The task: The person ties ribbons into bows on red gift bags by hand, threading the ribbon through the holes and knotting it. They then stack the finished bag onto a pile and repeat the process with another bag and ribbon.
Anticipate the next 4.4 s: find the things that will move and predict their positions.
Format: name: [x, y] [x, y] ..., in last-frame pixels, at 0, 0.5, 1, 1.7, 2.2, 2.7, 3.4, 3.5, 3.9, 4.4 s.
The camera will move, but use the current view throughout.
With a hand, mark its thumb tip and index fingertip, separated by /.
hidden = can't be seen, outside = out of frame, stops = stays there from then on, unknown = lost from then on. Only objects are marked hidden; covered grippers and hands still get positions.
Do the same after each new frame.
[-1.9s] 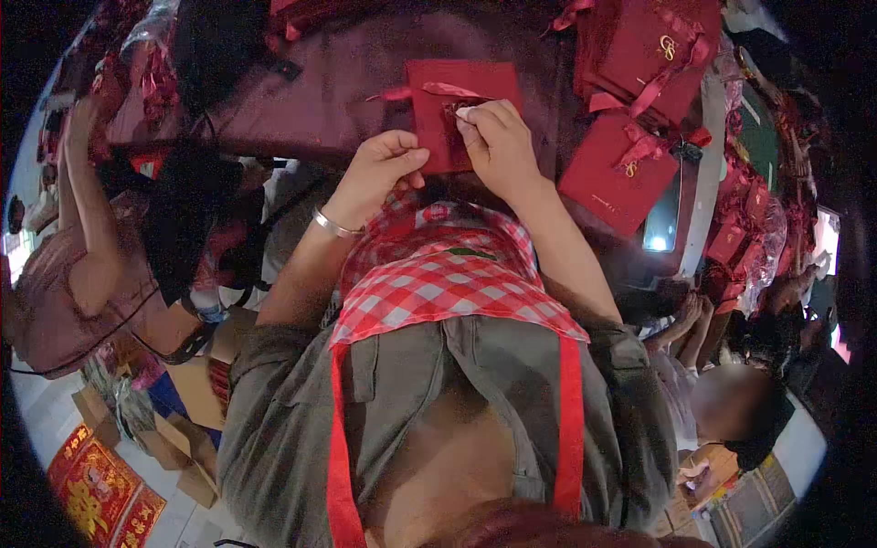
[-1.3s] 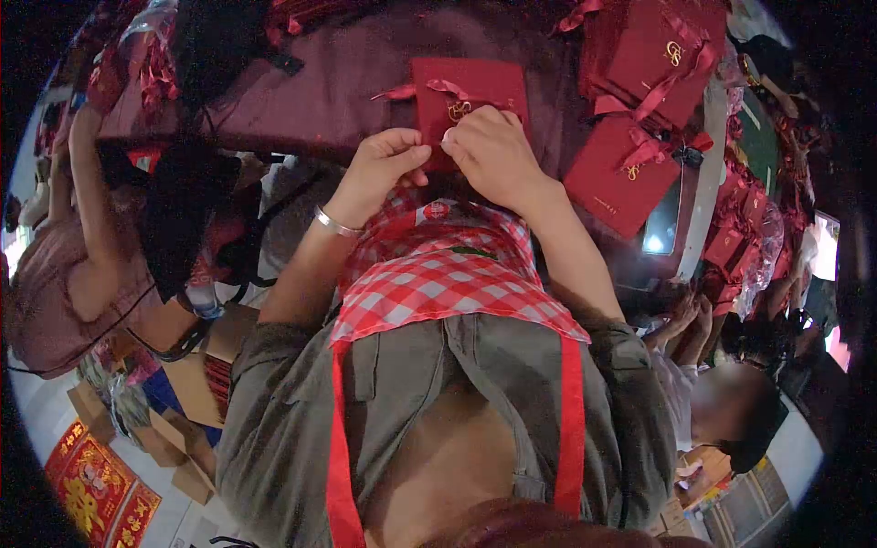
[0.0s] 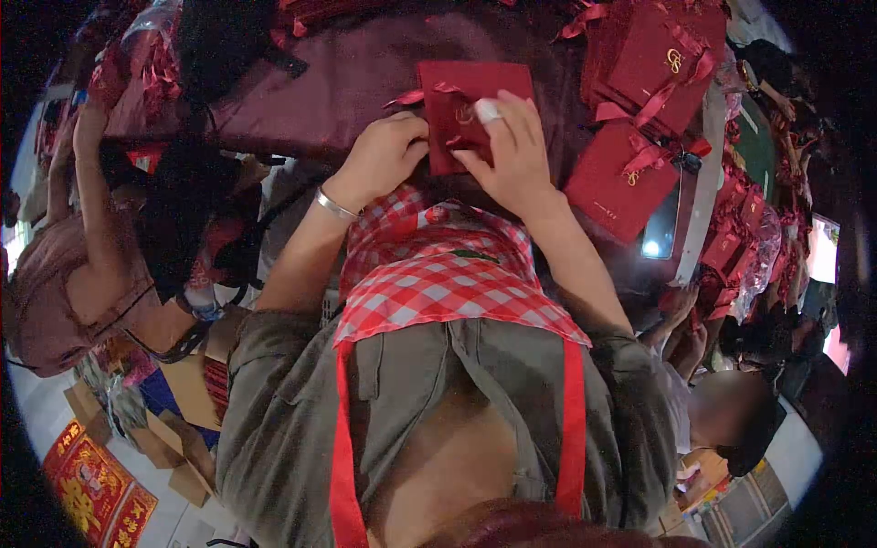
red gift bag with gold logo: [621, 182] [621, 182] [621, 182] [621, 182] [621, 182] [621, 182] [610, 180] [610, 180] [599, 183] [609, 187]
red satin ribbon: [452, 93] [449, 138] [448, 119] [436, 120] [416, 121] [390, 126] [388, 124] [387, 124] [387, 125] [393, 122]
left hand: [422, 146]/[423, 135] [365, 143]/[362, 138] [381, 106]/[378, 96] [381, 130]/[385, 122] [377, 136]/[364, 130] [349, 137]/[337, 134] [350, 141]/[336, 137] stops
right hand: [463, 150]/[479, 110] [464, 154]/[515, 90] [466, 151]/[508, 91] [466, 150]/[504, 92] [466, 152]/[499, 98] [490, 167]/[508, 121] [650, 200]/[673, 193] [652, 199]/[677, 192] [637, 191]/[668, 179] [659, 202]/[682, 186]

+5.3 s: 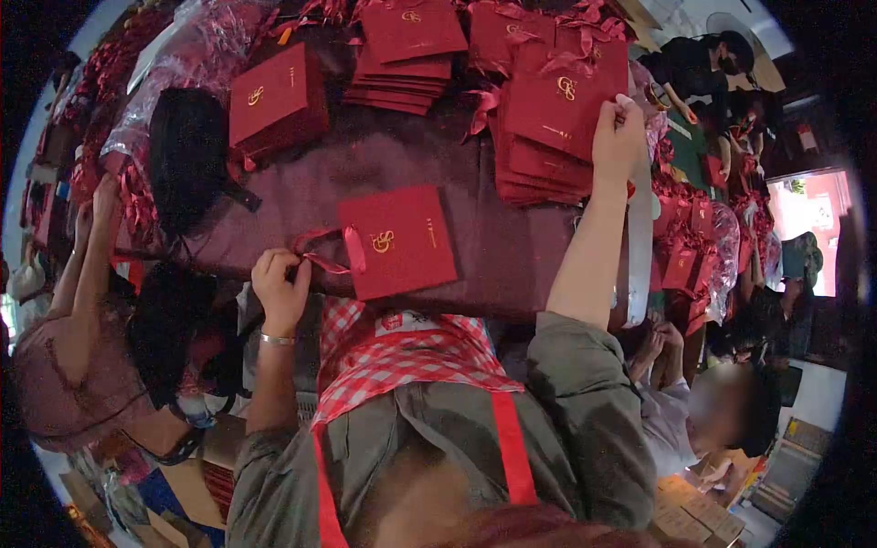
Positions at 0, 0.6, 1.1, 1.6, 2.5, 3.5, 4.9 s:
red gift bag with gold logo: [397, 241] [397, 241] [397, 241] [397, 241] [396, 240] [400, 237] [358, 250]
red gift bag with gold logo: [562, 99] [555, 112] [552, 114] [565, 120] [560, 130] stops
red satin ribbon: [329, 249] [346, 247] [367, 245] [367, 245] [353, 248] [300, 248] [300, 248]
left hand: [305, 261]/[294, 262] [380, 216]/[359, 177] [542, 108]/[555, 50] [552, 117]/[555, 61] [351, 316]/[362, 244] [256, 206]/[248, 192] [392, 286]/[389, 277]
right hand: [606, 104]/[616, 98] [597, 109]/[614, 105] [540, 235]/[548, 233] [533, 215]/[540, 209] [459, 282]/[462, 241] [435, 223]/[457, 186] [401, 263]/[403, 252]

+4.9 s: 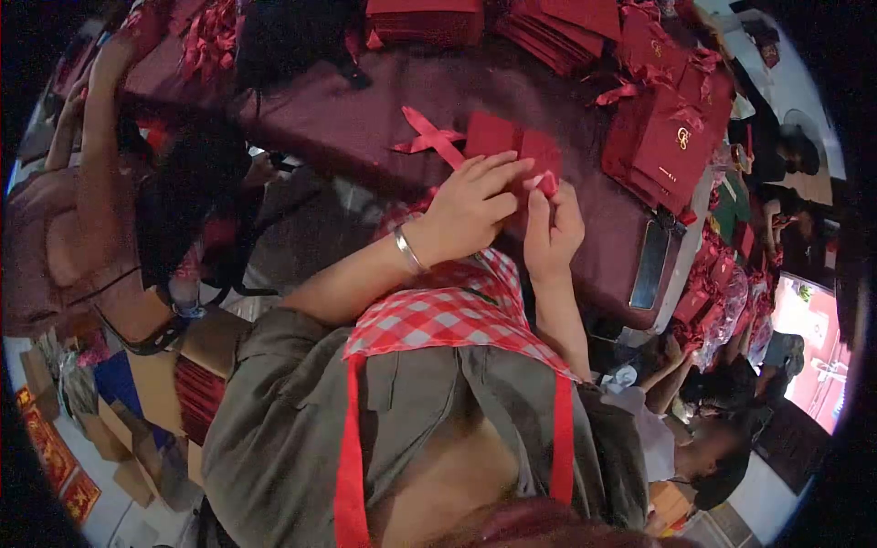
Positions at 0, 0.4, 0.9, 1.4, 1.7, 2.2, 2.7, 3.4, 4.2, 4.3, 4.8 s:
red satin ribbon: [459, 160] [525, 185] [493, 173] hidden hidden hidden hidden hidden hidden hidden hidden
red satin ribbon: hidden hidden hidden hidden hidden outside [350, 43] [371, 82] [502, 171] [492, 170] [532, 202]
left hand: [503, 214]/[508, 204] [495, 182]/[500, 173] [453, 155]/[460, 142] unknown
right hand: [529, 195]/[535, 185] [555, 192]/[552, 181] [550, 207]/[551, 195] [547, 199]/[550, 197] [549, 199]/[550, 198] [550, 197]/[551, 198] [549, 198]/[550, 196] [548, 200]/[552, 196] [443, 111]/[453, 96] [434, 110]/[443, 98] [501, 106]/[504, 99]

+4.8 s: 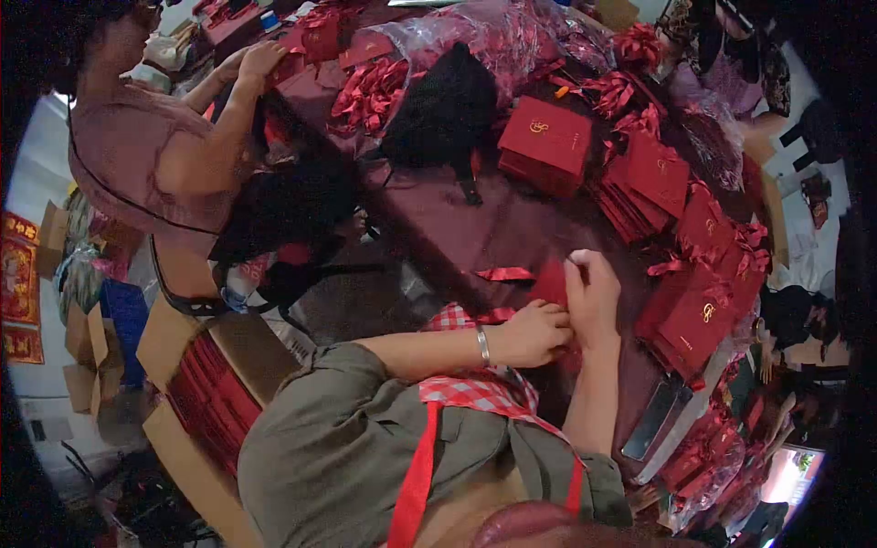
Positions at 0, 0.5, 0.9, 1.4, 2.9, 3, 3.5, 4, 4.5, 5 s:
red gift bag with gold logo: [554, 304] [554, 304] [558, 315] [560, 315] [559, 323] [558, 323] [559, 322] [565, 307] stops
red satin ribbon: [570, 342] [576, 381] [569, 320] [566, 311] [560, 383] [560, 382] [555, 369] [555, 336] [548, 314] [552, 306]
left hand: [560, 354]/[565, 341] [563, 314]/[568, 306] [548, 267]/[553, 254] [550, 272]/[556, 256] [545, 300]/[553, 289] [541, 302]/[549, 290] [536, 296]/[546, 287] [555, 266]/[555, 263] [526, 230]/[522, 221] [538, 357]/[540, 346]
right hand: [573, 262]/[577, 256] [597, 316]/[601, 314] [565, 317]/[569, 314] [566, 313]/[569, 312] [562, 296]/[564, 294] [561, 297]/[563, 294] [554, 292]/[555, 287] [572, 307]/[596, 284] stops

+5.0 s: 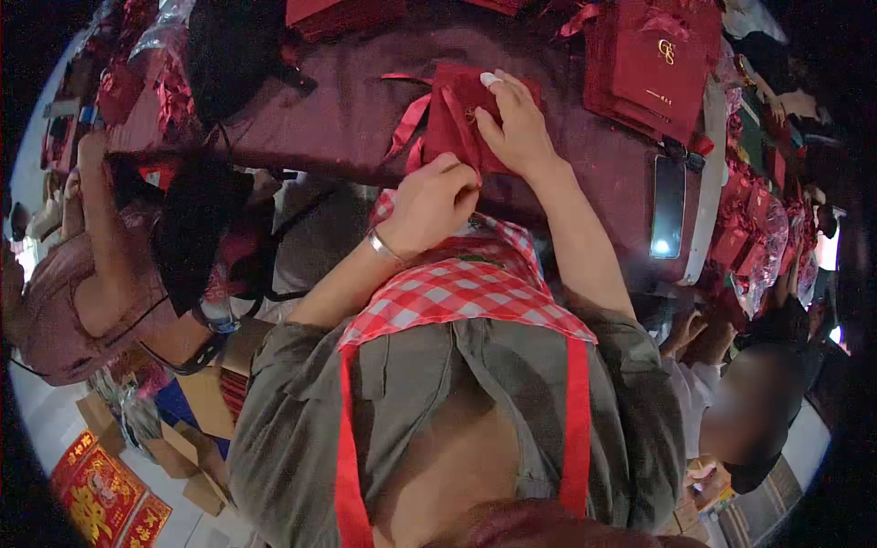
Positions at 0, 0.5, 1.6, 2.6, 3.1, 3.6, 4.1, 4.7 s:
red satin ribbon: [455, 130] [438, 160] [450, 128] [450, 119] [470, 79] [486, 85] [486, 86] [465, 92]
left hand: [477, 195]/[471, 182] [423, 240]/[420, 232] [476, 189]/[472, 171] [440, 155]/[440, 148] [419, 129]/[420, 112] [438, 147]/[440, 135] stops
right hand: [481, 110]/[489, 77] [476, 114]/[480, 82] [490, 126]/[485, 103] [487, 147]/[487, 136] [481, 139]/[484, 131] [474, 137]/[478, 130] [472, 139]/[475, 133] [457, 144]/[461, 138]

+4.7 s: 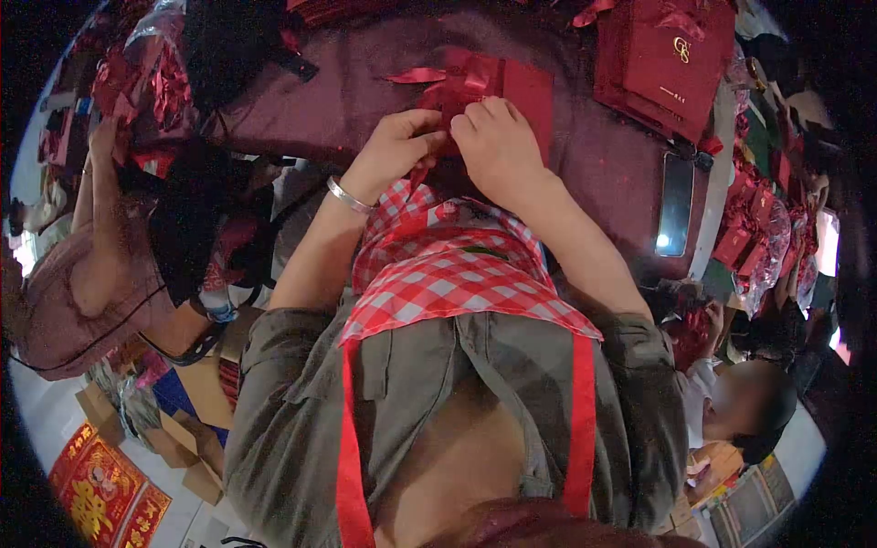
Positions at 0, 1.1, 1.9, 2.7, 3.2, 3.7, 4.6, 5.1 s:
red gift bag with gold logo: [496, 107] [496, 108] [481, 109] [479, 108] [477, 121] [491, 53] [507, 44] [507, 44]
red satin ribbon: [474, 79] [473, 72] [432, 113] [418, 106] [399, 117] [412, 32] outside outside
red satin ribbon: hidden hidden hidden hidden hidden hidden [166, 75] [536, 117]
left hand: [444, 138]/[449, 127] [437, 133]/[442, 118] [376, 124]/[371, 122] [361, 93]/[360, 88] [337, 102]/[333, 98] [286, 111]/[282, 104] [189, 76]/[191, 75] [489, 146]/[494, 134]
right hand: [465, 133]/[468, 127] [474, 134]/[468, 122] [470, 144]/[471, 98] [465, 141]/[496, 78] [459, 187]/[465, 114] [517, 58]/[564, 20] [478, 147]/[485, 118] [504, 131]/[512, 114]

